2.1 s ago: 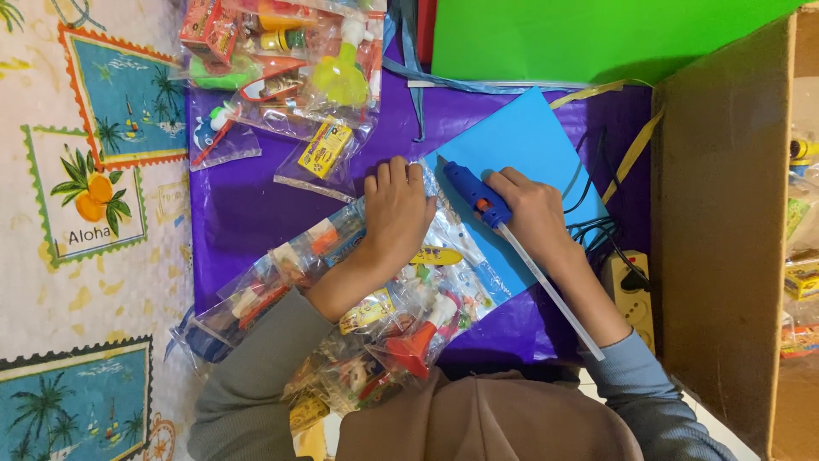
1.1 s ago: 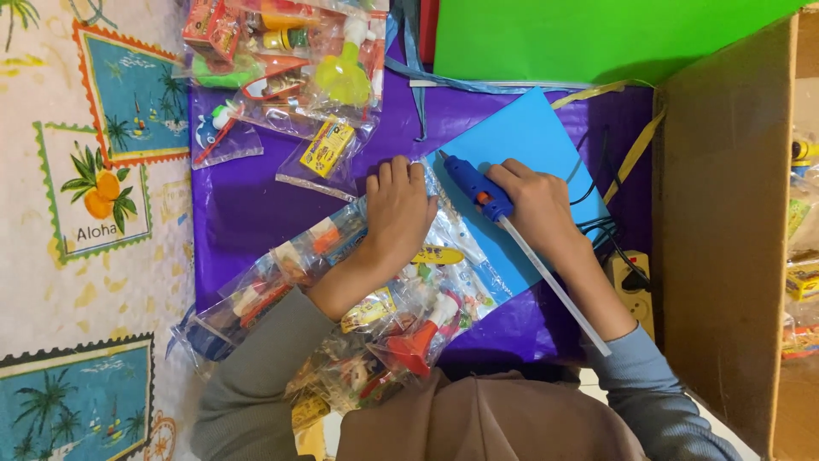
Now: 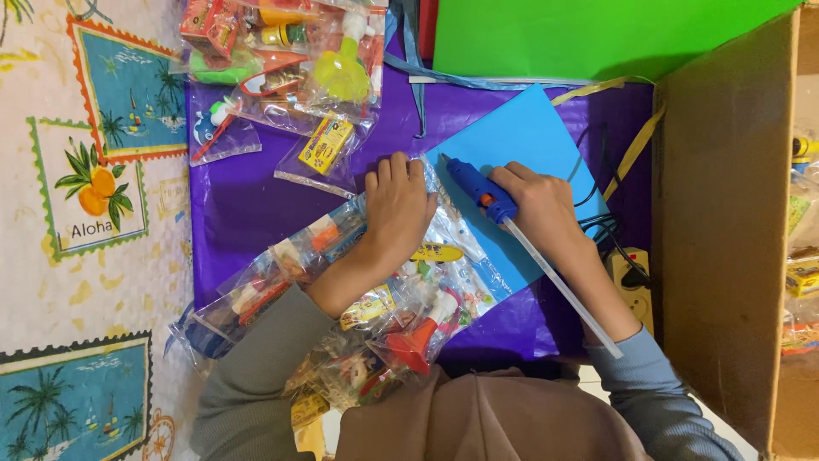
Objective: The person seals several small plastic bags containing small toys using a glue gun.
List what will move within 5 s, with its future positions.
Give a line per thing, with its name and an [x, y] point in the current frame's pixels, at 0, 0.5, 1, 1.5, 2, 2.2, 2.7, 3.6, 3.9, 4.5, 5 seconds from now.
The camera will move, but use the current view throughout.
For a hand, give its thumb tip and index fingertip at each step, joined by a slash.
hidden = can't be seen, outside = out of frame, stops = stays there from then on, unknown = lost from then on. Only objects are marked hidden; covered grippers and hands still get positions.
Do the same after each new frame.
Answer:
blue hot glue gun: [481, 191] [479, 187] [481, 191] [480, 193] [482, 197] [482, 196] [482, 200] [519, 181] [514, 187] [506, 193] [503, 192]
left hand: [434, 194]/[416, 169] [435, 194]/[416, 168] [434, 193]/[416, 169] [435, 194]/[417, 169] [432, 192]/[415, 167] [434, 190]/[416, 164] [432, 195]/[421, 164] [443, 192]/[440, 153] stops
right hand: [507, 196]/[493, 187] [503, 190]/[489, 182] [502, 187]/[494, 186] [498, 190]/[493, 189] [507, 207]/[492, 189] [506, 210]/[490, 189] [496, 206]/[494, 194] [507, 197]/[519, 213] [502, 198]/[515, 219] [494, 198]/[507, 221] [493, 197]/[507, 221]

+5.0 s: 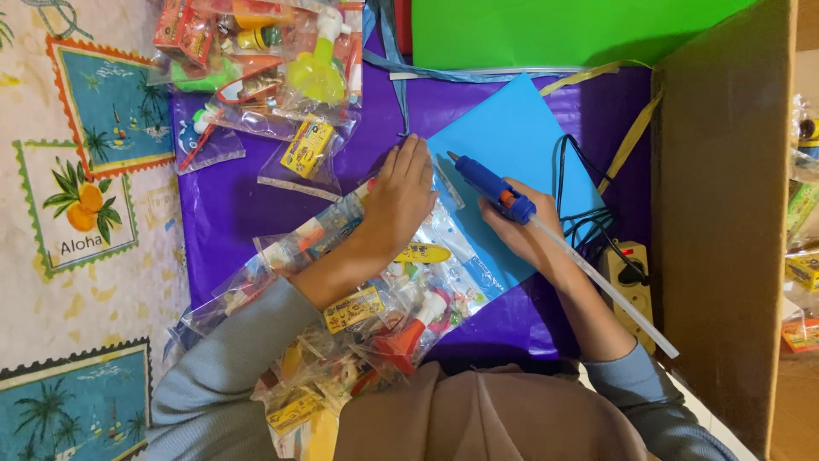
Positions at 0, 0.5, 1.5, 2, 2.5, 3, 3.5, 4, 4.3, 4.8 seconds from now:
blue hot glue gun: [493, 188] [496, 185] [518, 171] [484, 193] [475, 188] [471, 187] [471, 188] [471, 188] [472, 189] [476, 194]
left hand: [434, 189]/[430, 156] [448, 196]/[430, 160] [443, 184]/[433, 153] [431, 171]/[429, 160] stops
right hand: [483, 194]/[498, 217] [482, 197]/[480, 201] [489, 183]/[482, 192] [472, 202]/[492, 213] [468, 201]/[485, 204] [466, 202]/[486, 205] [470, 207]/[487, 206] [470, 207]/[487, 208] [473, 207]/[489, 211] [476, 208]/[492, 216]

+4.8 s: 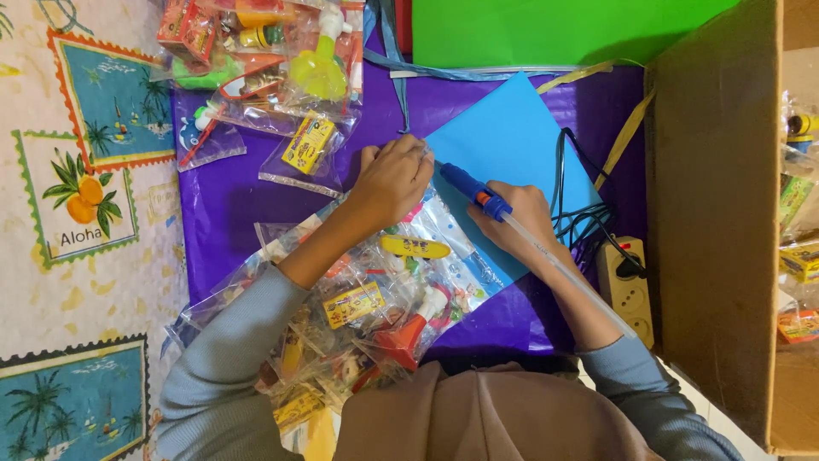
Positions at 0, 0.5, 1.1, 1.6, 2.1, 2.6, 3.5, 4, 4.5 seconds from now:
blue hot glue gun: [475, 191] [473, 187] [511, 203] [520, 217] [530, 206] [515, 207] [474, 186] stops
left hand: [428, 165]/[427, 163] [429, 166]/[428, 159] [431, 175]/[424, 152] [432, 188]/[420, 148] [438, 198]/[426, 159] [437, 169]/[429, 159] [426, 156]/[425, 158] stops
right hand: [475, 205]/[491, 212] [476, 202]/[496, 216] [506, 219]/[528, 233] [509, 225]/[534, 241] [510, 217]/[537, 234] [499, 217]/[525, 234] [469, 201]/[489, 209] [470, 198]/[493, 211] [473, 199]/[498, 217]

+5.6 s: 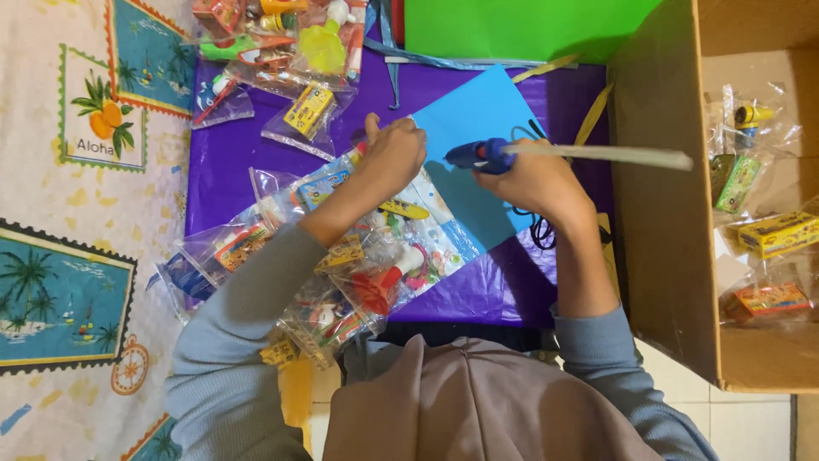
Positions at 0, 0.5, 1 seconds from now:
blue hot glue gun: [481, 156] [503, 174] [499, 178]
left hand: [419, 143]/[422, 148] [414, 163]/[426, 149] [424, 181]/[419, 151]
right hand: [473, 177]/[497, 177] [490, 189]/[510, 194] [496, 196]/[507, 197]

